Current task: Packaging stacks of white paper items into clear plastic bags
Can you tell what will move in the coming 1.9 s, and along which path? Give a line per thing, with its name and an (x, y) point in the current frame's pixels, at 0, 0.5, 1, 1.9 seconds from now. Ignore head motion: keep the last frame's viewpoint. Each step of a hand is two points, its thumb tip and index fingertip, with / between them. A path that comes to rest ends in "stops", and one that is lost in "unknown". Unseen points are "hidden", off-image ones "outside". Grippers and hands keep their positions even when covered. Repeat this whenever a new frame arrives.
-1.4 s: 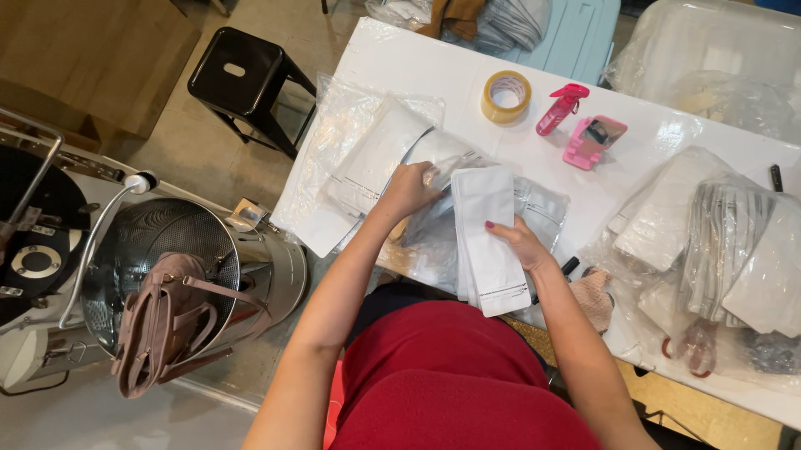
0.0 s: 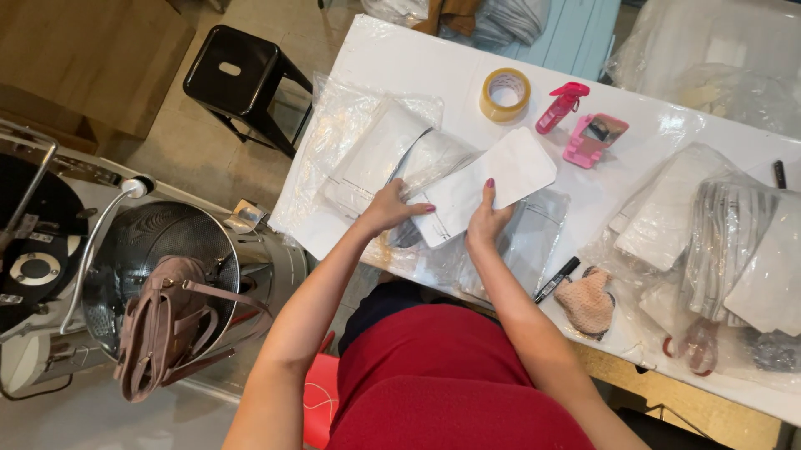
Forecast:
left hand: (440, 208)/(411, 192) (431, 211)/(408, 205) (428, 212)/(424, 204) (436, 192)/(418, 177)
right hand: (490, 177)/(506, 178) (436, 205)/(460, 184) (433, 201)/(441, 193) (438, 211)/(437, 196)

